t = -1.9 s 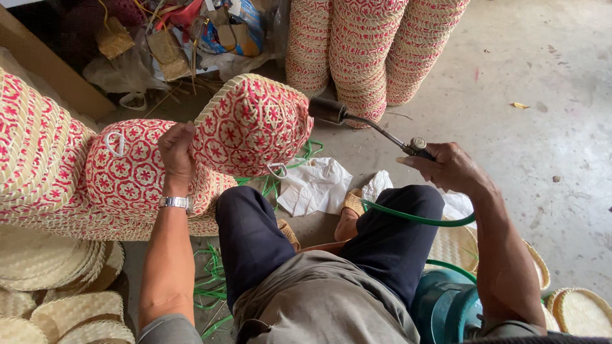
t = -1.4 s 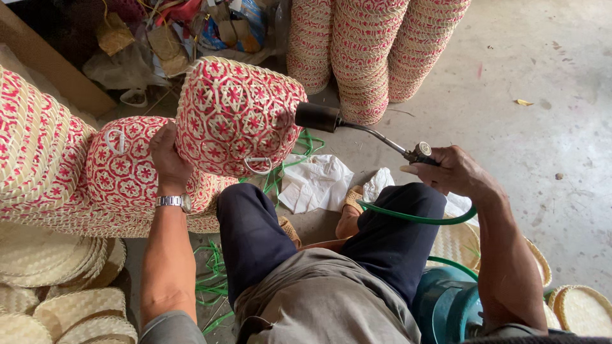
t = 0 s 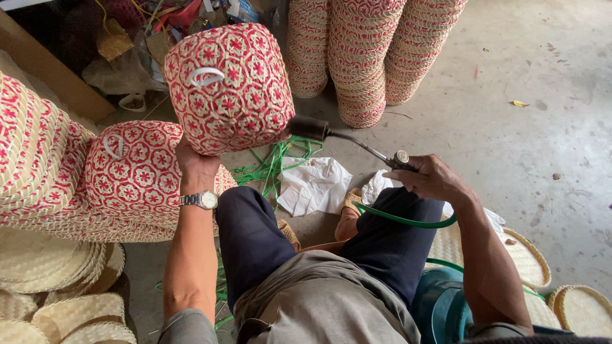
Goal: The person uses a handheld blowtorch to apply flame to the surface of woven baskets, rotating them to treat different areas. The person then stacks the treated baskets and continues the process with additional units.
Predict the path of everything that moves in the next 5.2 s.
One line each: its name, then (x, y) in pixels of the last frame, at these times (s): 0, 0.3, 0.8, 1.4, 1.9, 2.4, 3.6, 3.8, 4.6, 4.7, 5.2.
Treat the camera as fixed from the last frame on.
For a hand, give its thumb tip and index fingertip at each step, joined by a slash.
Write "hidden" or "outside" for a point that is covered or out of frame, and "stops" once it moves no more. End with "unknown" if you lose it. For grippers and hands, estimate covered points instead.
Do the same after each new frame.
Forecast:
blowtorch with green hose: (361, 144) (353, 144) (330, 141) (331, 131) (337, 109) (352, 112) (343, 133) (337, 151) (351, 133) (348, 144) (365, 120)
squarish red-patterned woven basket: (229, 89) (237, 89) (233, 89) (228, 84) (254, 94) (255, 112) (233, 106) (237, 104) (240, 99) (242, 102) (245, 136)
left hand: (190, 125)/(200, 113) (192, 126)/(204, 111) (197, 125)/(209, 112) (209, 127)/(222, 112) (234, 139)/(231, 131) (213, 139)/(222, 152) (192, 138)/(198, 132) (198, 136)/(206, 127) (184, 115)/(189, 127) (188, 111)/(192, 126) (171, 129)/(178, 124)
right hand: (392, 174)/(408, 185) (382, 172)/(396, 181) (364, 173)/(376, 176) (361, 167)/(369, 169) (363, 149)/(371, 149) (380, 146)/(403, 160) (371, 165)/(387, 175) (367, 174)/(376, 178) (386, 162)/(401, 174) (381, 169)/(394, 175) (398, 151)/(417, 165)

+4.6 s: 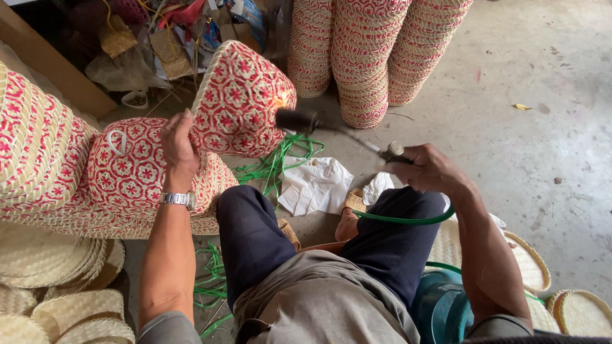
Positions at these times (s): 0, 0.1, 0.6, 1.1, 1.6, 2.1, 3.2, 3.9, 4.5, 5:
blowtorch with green hose: (352, 137) (349, 147) (366, 123) (366, 132) (339, 128) (371, 118) (354, 124) (354, 129) (353, 132) (361, 124)
squarish red-patterned woven basket: (243, 101) (245, 104) (247, 138) (237, 95) (262, 99) (259, 100) (117, 154) (112, 156) (120, 157) (108, 170)
left hand: (187, 117)/(191, 128) (191, 112)/(195, 127) (173, 130)/(180, 125) (189, 132)/(200, 120) (237, 131)/(249, 133) (221, 133)/(228, 143) (58, 194)/(68, 180) (112, 124)/(75, 116) (86, 135)/(91, 136) (152, 172)/(90, 150)
right hand: (386, 166)/(402, 178) (382, 172)/(395, 178) (399, 154)/(418, 169) (393, 163)/(413, 177) (367, 164)/(380, 170) (390, 152)/(412, 166) (373, 162)/(385, 171) (375, 170)/(385, 177) (374, 171)/(385, 178) (377, 167)/(387, 175)

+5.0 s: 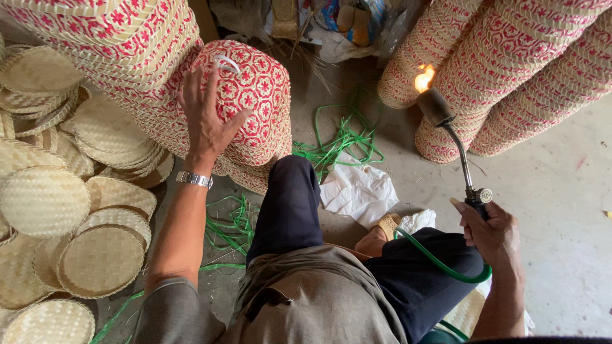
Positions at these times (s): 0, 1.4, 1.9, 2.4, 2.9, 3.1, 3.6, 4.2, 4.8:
blowtorch with green hose: (463, 156) (488, 152) (494, 152) (501, 152) (502, 149) (500, 148) (513, 146) (570, 162) outside
squarish red-patterned woven basket: (237, 94) (263, 43) (267, 23) outside outside outside outside stops
stack of squarish red-patterned baskets: (249, 136) (271, 94) (273, 76) (258, 59) (224, 46) stops
left hand: (249, 110)/(214, 68) (274, 86)/(278, 38) (256, 85)/(266, 55) (257, 100)/(263, 73) (260, 133)/(262, 116) (268, 150)/(267, 135) (287, 172)/(280, 153) (293, 64)/(312, 58) (318, 52)/(342, 45)
right hand: (457, 204)/(462, 217) (474, 202)/(478, 218) (476, 198)/(478, 216) (482, 203)/(483, 218) (479, 199)/(481, 212) (478, 197)/(480, 213) (475, 193)/(475, 207) (506, 203)/(498, 221) (544, 230)/(535, 240)

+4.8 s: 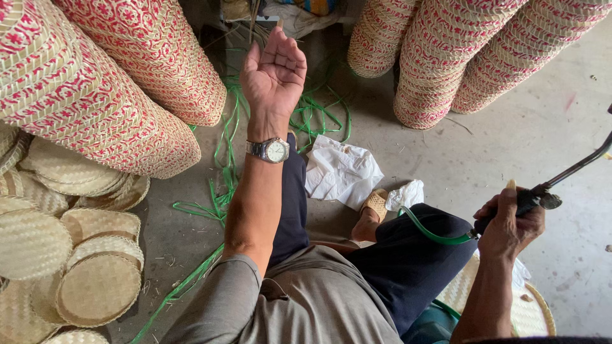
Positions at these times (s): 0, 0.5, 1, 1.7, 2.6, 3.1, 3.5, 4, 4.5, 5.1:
blowtorch with green hose: (579, 166) (601, 180) (601, 180) outside outside outside outside outside (493, 131) (474, 134)
stack of round red-patterned baskets: hidden hidden hidden hidden outside outside outside outside (364, 147) (354, 149)
round red-patterned woven basket: hidden hidden hidden hidden hidden hidden hidden outside (367, 141) (356, 146)
left hand: (253, 41)/(274, 29) (257, 40)/(281, 24) (274, 38)/(300, 21) (372, 5)/(395, 12) outside outside outside (426, 31)/outside (323, 142)/(316, 123) (365, 150)/(362, 129)
right hand: (512, 185)/(505, 197) (535, 181)/(529, 193) (530, 182)/(530, 190) (559, 183)/(551, 187) outside outside outside (544, 24)/(542, 12) (434, 143)/(431, 137) (428, 167)/(429, 163)

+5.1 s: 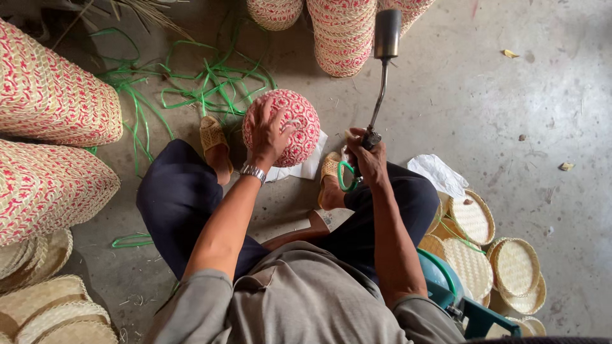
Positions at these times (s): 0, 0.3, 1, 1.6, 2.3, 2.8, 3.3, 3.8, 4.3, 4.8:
blowtorch with green hose: (382, 94) (390, 85) (311, 132) (319, 142) (350, 126) (351, 119) (342, 118) (327, 147) (329, 136) (307, 142)
round red-patterned woven basket: (281, 127) (280, 119) (224, 63) (205, 63) (203, 98) (202, 114) (212, 96) (187, 56) (195, 78) (221, 99)
left hand: (291, 129)/(282, 108) (284, 108)/(284, 103) (177, 69)/(183, 71) (153, 72)/(158, 93) (139, 61)/(143, 56) (154, 86)/(162, 84) (183, 97)/(192, 94) (151, 78)/(159, 69) (154, 94)/(163, 103) (174, 97)/(188, 85)
right hand: (350, 136)/(351, 129) (366, 135)/(369, 125) (341, 170)/(353, 176) (354, 179)/(366, 190) (389, 163)/(378, 169) (382, 158)/(392, 175) (371, 158)/(389, 175) (362, 176)/(376, 189) (361, 172)/(377, 189) (330, 171)/(347, 178)

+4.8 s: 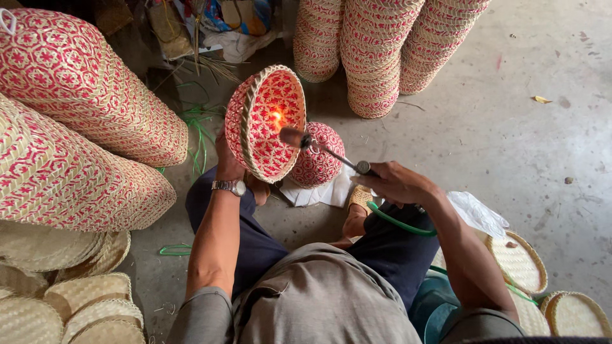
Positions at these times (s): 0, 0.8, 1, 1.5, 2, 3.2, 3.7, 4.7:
blowtorch with green hose: (335, 155) (333, 150) (325, 147) (337, 129) (341, 127) (359, 111) (356, 130) (365, 96)
round red-patterned woven basket: (267, 124) (275, 126) (277, 131) (276, 129) (277, 137) (284, 125) (262, 118) (267, 118)
left hand: (231, 121)/(242, 113) (240, 130)/(250, 120) (243, 134)/(254, 128) (243, 135)/(253, 129) (245, 144)/(257, 138) (292, 175)/(291, 175) (269, 173)/(269, 170) (307, 183)/(295, 165)
right hand: (354, 180)/(370, 189) (353, 179)/(366, 185) (350, 174)/(357, 175) (358, 161)/(369, 160) (363, 165)/(366, 173) (363, 156)/(370, 166) (366, 168)/(381, 180) (343, 147)/(357, 148)

